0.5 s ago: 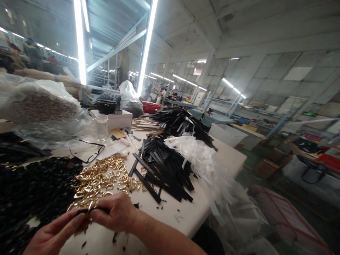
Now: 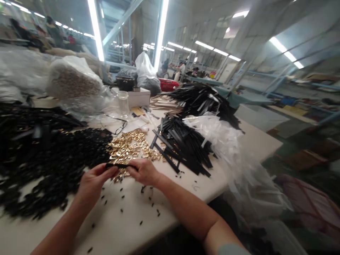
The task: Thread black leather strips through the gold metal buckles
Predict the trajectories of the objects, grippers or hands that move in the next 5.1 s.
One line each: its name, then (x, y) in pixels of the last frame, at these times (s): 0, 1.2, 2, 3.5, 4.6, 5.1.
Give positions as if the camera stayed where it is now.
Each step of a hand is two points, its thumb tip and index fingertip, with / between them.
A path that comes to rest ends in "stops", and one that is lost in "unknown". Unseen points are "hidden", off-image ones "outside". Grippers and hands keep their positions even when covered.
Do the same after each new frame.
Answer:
black leather strip: (120, 166) (118, 167) (113, 170) (118, 170) (118, 168) (115, 169)
right hand: (126, 170)/(128, 173) (128, 171)/(126, 177) (123, 175)/(123, 182) (125, 173)/(131, 179) (127, 171)/(130, 176) (126, 173)/(129, 180)

